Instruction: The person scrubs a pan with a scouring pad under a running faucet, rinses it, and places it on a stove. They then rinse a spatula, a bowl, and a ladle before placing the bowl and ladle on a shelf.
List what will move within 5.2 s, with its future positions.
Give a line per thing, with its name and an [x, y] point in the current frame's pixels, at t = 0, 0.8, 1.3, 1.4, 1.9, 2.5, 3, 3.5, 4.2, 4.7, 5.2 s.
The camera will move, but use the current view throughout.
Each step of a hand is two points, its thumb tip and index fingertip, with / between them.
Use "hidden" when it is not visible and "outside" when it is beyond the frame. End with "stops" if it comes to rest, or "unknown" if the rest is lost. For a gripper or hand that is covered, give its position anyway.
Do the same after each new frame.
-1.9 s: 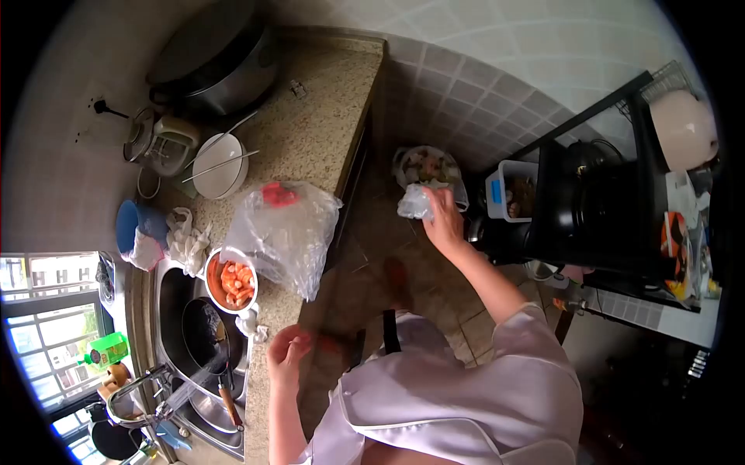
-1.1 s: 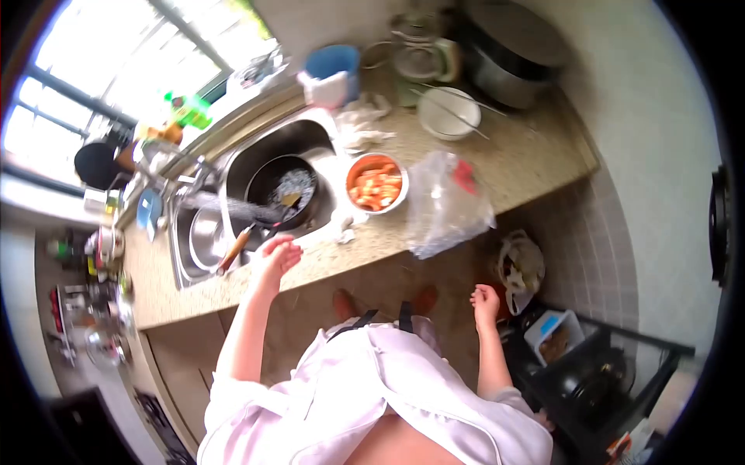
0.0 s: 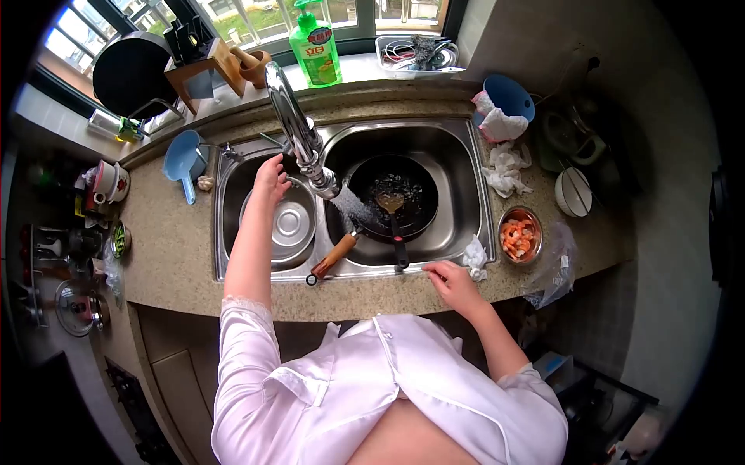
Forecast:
metal spatula with black and red handle: [396, 229] [396, 229] [393, 221] [392, 219] [406, 200] [410, 212] [317, 231] [287, 238] [292, 236] stops
steel wool scouring pad: [423, 49] [423, 49] [423, 49] [423, 49] [423, 49] [423, 49] [423, 49] [423, 49] [418, 40] [418, 88] [395, 186]
curved chrome faucet spout: [284, 99] [284, 99] [284, 99] [284, 99] [284, 99] [284, 99] [284, 99] [284, 99] [284, 99] [275, 86] [276, 83]
left hand: [280, 155]/[280, 155] [329, 206]/[325, 193] [369, 252]/[368, 243] [365, 253]/[365, 245] [343, 259]/[345, 249] [343, 261]/[345, 251] [337, 277]/[338, 271] [322, 293]/[318, 298] [353, 261]/[340, 231] [323, 179]/[293, 150] [292, 153]/[282, 124]
right hand: [432, 275]/[428, 269] [413, 207]/[408, 202] [395, 256]/[402, 235] [408, 252]/[411, 230] [427, 218]/[420, 208] [443, 236]/[441, 220] [347, 253]/[343, 237] [315, 264]/[312, 254] [414, 49]/[427, 35] [418, 103]/[423, 95] [400, 193]/[405, 185]

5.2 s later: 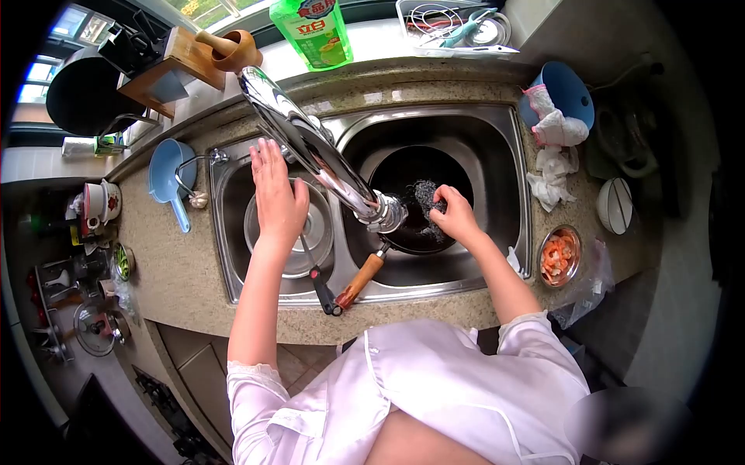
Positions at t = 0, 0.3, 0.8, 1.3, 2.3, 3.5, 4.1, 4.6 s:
steel wool scouring pad: [427, 198] [413, 217] [437, 178] [428, 175] [406, 176] [402, 232] [376, 190] [382, 178]
left hand: [296, 181]/[276, 143] [269, 149]/[267, 128] [378, 270]/[367, 248] [382, 270]/[374, 262] stops
right hand: [435, 211]/[441, 200] [418, 224]/[421, 212] [421, 185]/[429, 172] [431, 193]/[428, 191] [413, 186]/[409, 183] [406, 219]/[405, 218] [380, 200]/[379, 194] [390, 184]/[391, 174]

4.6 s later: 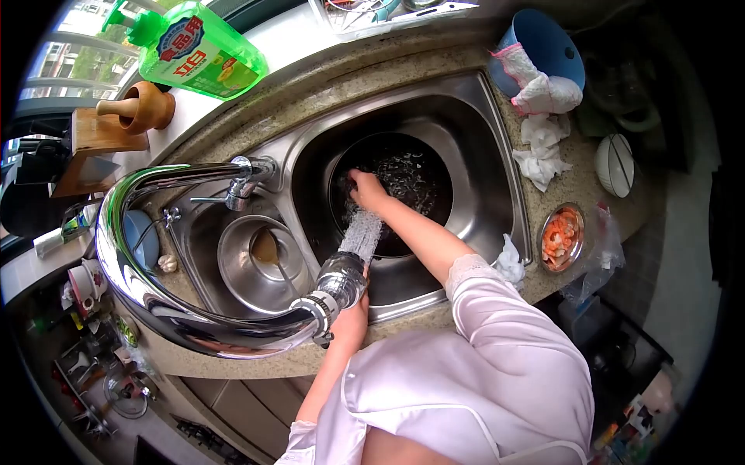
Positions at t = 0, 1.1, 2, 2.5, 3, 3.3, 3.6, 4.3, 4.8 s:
steel wool scouring pad: [347, 184] hidden hidden [337, 186] [356, 171] [395, 207] [395, 195] [393, 170] [420, 186]
left hand: [369, 295]/[356, 291] [368, 297]/[354, 290] [367, 295]/[355, 287] [366, 296]/[350, 276] [368, 295]/[355, 290] stops
right hand: [357, 191]/[356, 179] [369, 220]/[366, 215] [372, 229]/[367, 223] [342, 194]/[341, 174] [367, 180]/[360, 173] [398, 209]/[397, 207] [367, 217]/[363, 215] [393, 176]/[388, 170] [425, 205]/[423, 201]

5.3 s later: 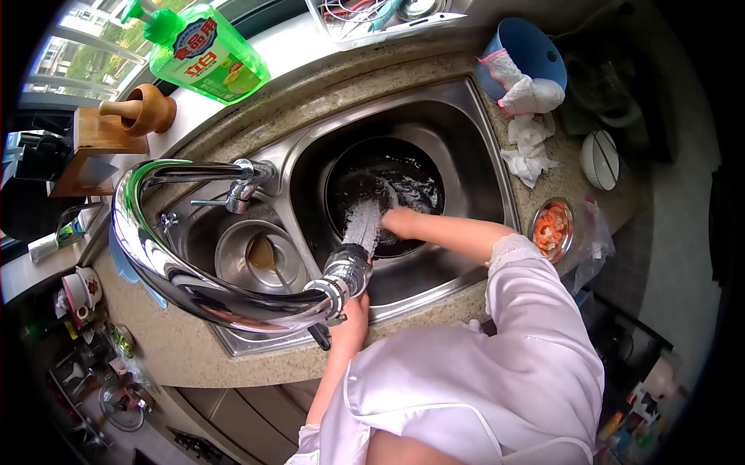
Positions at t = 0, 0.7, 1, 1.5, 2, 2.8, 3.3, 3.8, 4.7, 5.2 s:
black pan with wooden handle: [384, 195] [385, 198] [385, 197] [383, 197] [383, 196] [383, 197] [383, 199] [386, 202] [395, 208] [413, 221]
steel wool scouring pad: [389, 231] [391, 195] [390, 187] [389, 174] [320, 189] [346, 203] [364, 177] [413, 209] [388, 243] [387, 242]
left hand: [366, 297]/[353, 289] [366, 297]/[353, 292] [365, 297]/[352, 292] [366, 296]/[352, 292] [365, 297]/[351, 292] [365, 297]/[351, 293] [366, 295]/[352, 292] [366, 297]/[352, 293] [364, 288]/[378, 292] [407, 310]/[403, 302]
right hand: [385, 223]/[381, 220] [400, 195]/[399, 192] [367, 239]/[356, 233] [388, 181]/[394, 172] [335, 203]/[324, 190] [354, 212]/[353, 210] [363, 180]/[364, 178] [419, 217]/[416, 216] [406, 245]/[386, 245] [398, 250]/[381, 238]

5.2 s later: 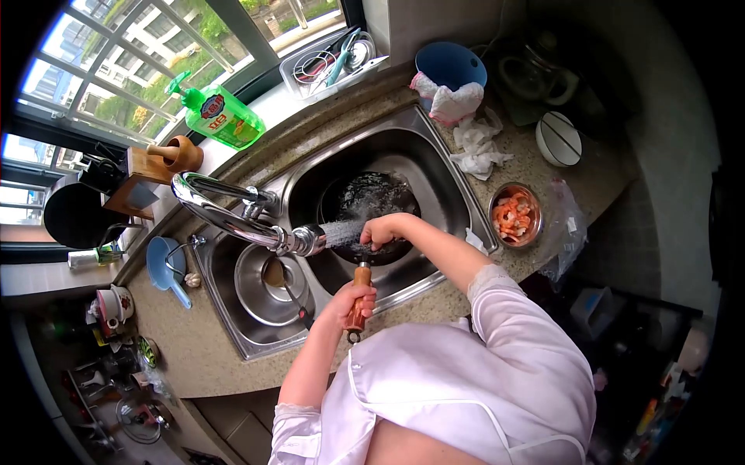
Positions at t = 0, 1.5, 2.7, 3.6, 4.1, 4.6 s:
black pan with wooden handle: [369, 216] [404, 210] [369, 222] [367, 222] [367, 221] [356, 217]
steel wool scouring pad: [365, 246] [372, 241] [393, 237] [390, 248] [384, 222] [372, 182]
left hand: [372, 289]/[371, 285] [366, 307]/[359, 294] [333, 301]/[326, 290] [338, 303]/[330, 291] [338, 302]/[329, 285] [340, 301]/[329, 284]
right hand: [374, 251]/[362, 244] [371, 238]/[363, 234] [389, 235]/[388, 232] [386, 242]/[383, 243] [392, 232]/[389, 231] [371, 181]/[374, 179]

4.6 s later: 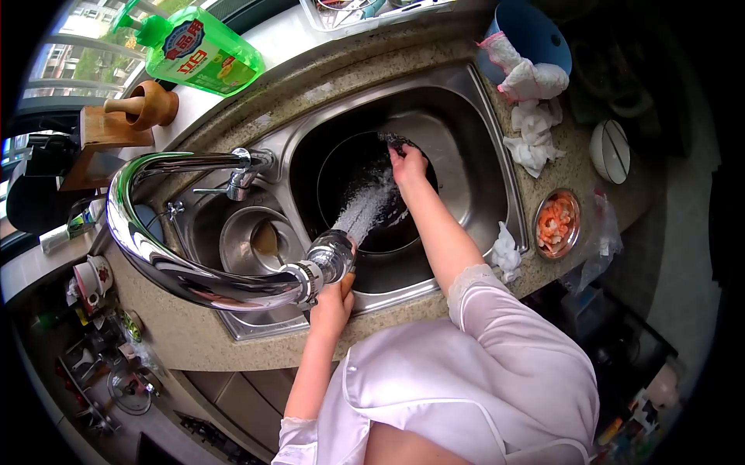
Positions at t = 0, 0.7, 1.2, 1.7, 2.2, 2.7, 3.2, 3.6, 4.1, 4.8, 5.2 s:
steel wool scouring pad: [396, 144] [322, 216] [405, 165] [398, 209] [390, 172] [405, 187] [397, 153] [369, 177] [334, 207] [389, 231] hidden
right hand: [396, 144]/[399, 141] [337, 233]/[323, 216] [406, 176]/[403, 156] [395, 208]/[392, 209] [389, 190]/[387, 190] [408, 208]/[407, 201] [389, 148]/[393, 146] [357, 221]/[355, 218] [347, 220]/[342, 211] [389, 222]/[386, 219] [365, 221]/[363, 218]

